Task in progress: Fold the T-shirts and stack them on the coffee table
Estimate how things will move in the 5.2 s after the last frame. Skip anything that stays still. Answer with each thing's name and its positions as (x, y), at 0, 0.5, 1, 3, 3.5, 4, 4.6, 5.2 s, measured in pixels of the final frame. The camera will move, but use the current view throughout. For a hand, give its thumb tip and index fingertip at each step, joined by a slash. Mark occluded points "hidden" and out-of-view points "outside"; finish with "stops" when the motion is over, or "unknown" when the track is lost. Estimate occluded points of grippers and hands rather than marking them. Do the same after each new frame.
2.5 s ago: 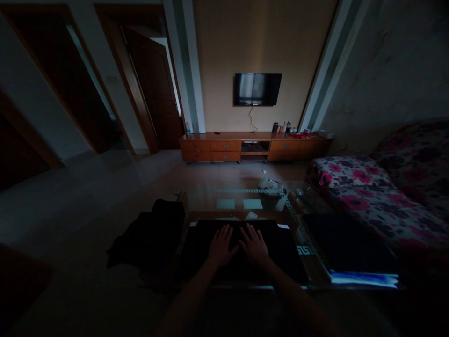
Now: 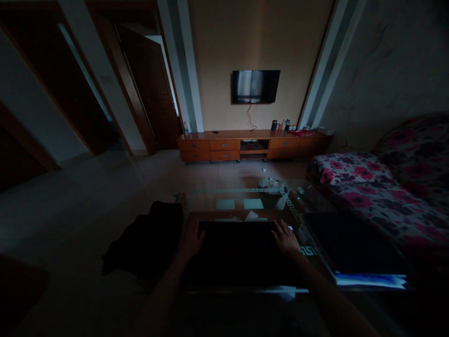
black T-shirt with white tag: (239, 253) (238, 254) (240, 260) (260, 256) (269, 256) (262, 265) (247, 284) (237, 289)
left hand: (203, 232)/(198, 221) (201, 232)/(197, 222) (197, 266)/(200, 250) (223, 236)/(223, 238) (221, 239)/(223, 239) (222, 242)/(223, 241) (235, 269)/(225, 228) (235, 267)/(234, 245)
right hand: (273, 233)/(276, 221) (276, 233)/(281, 223) (284, 264)/(285, 246) (267, 232)/(263, 232) (289, 242)/(290, 239) unknown

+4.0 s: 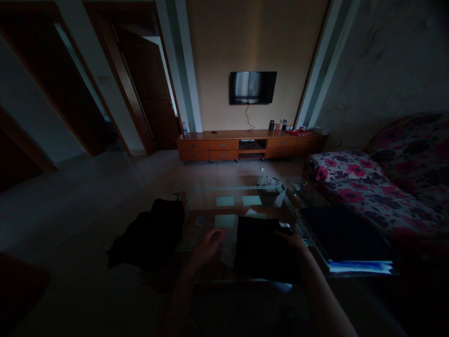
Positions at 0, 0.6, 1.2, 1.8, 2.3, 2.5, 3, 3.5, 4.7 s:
black T-shirt with white tag: (261, 254) (247, 267) (238, 274) (237, 278) (238, 281) (241, 283) (240, 259) (240, 246) (240, 237)
left hand: (223, 232)/(224, 233) (235, 255)/(226, 219) (236, 255)/(235, 236) (239, 259)/(237, 242) (236, 265)/(234, 247) (237, 262)/(235, 246) (221, 238)/(219, 231) (218, 234)/(211, 236) (218, 246)/(214, 250)

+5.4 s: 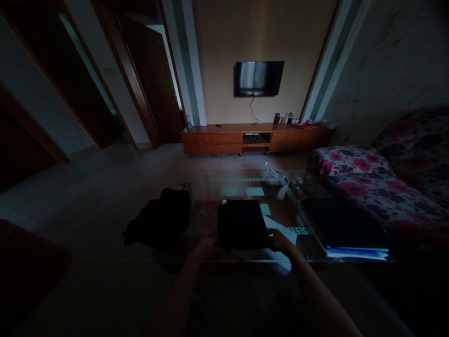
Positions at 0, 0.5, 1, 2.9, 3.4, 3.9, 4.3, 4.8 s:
black T-shirt with white tag: (242, 224) (239, 229) (244, 232) (239, 229) (239, 227) (236, 232) stops
left hand: (221, 237)/(216, 236) (215, 238)/(221, 225) (218, 266)/(230, 240) (220, 231)/(217, 222) (232, 233)/(228, 220) (226, 226)/(221, 212) (224, 220)/(217, 208) (219, 222)/(216, 213)
right hand: (263, 237)/(263, 236) (257, 234)/(257, 222) (244, 254)/(239, 252) unknown

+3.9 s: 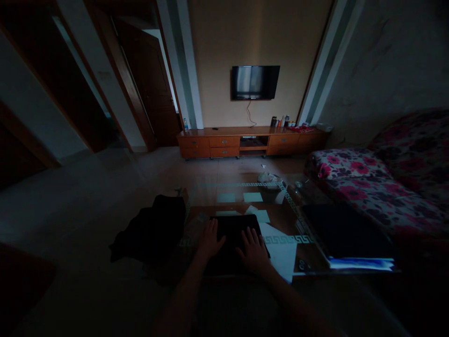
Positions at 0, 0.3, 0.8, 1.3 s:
left hand: (224, 236)/(218, 221) (221, 230)/(214, 216) (215, 232)/(213, 222) (222, 259)/(219, 246)
right hand: (238, 248)/(243, 232) (237, 246)/(241, 231) (253, 243)/(260, 236) (249, 246)/(249, 243)

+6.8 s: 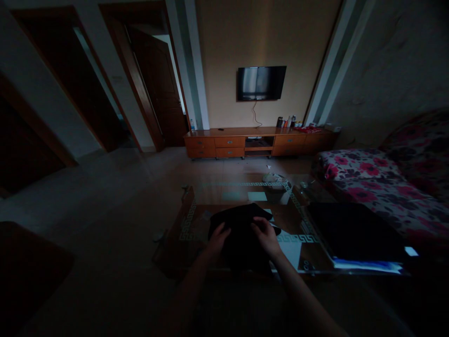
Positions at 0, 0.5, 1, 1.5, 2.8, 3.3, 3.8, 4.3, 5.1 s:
black T-shirt with PAWS print: (241, 236) (235, 244) (239, 235) (238, 243) (243, 246) (257, 239) (237, 246) (241, 246) (241, 215)
right hand: (250, 226)/(253, 219) (252, 251)/(253, 247) (271, 218)/(269, 217) (248, 233)/(244, 224) (258, 229)/(256, 229) (290, 209)/(288, 211) (325, 187)/(317, 184) (345, 174)/(337, 169) unknown

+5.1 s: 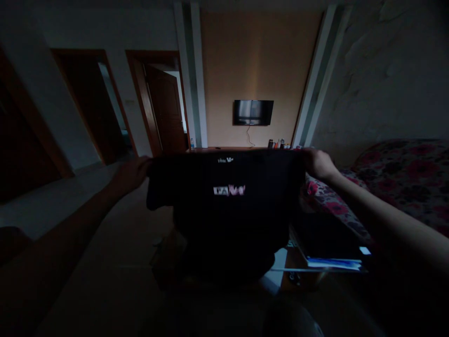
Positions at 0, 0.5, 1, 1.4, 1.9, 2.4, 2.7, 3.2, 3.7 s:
black T-shirt with PAWS print: (230, 211) (228, 198) (225, 195) (218, 200) (217, 207) (221, 233) (225, 222) (231, 235) (230, 237)
left hand: (154, 166)/(156, 168) (148, 153)/(152, 153) (131, 149)/(136, 146) (123, 148)/(129, 153) (75, 137)/(85, 146) (103, 172)/(104, 178) (154, 170)/(149, 176) (206, 203)/(204, 198) (206, 232)/(204, 223)

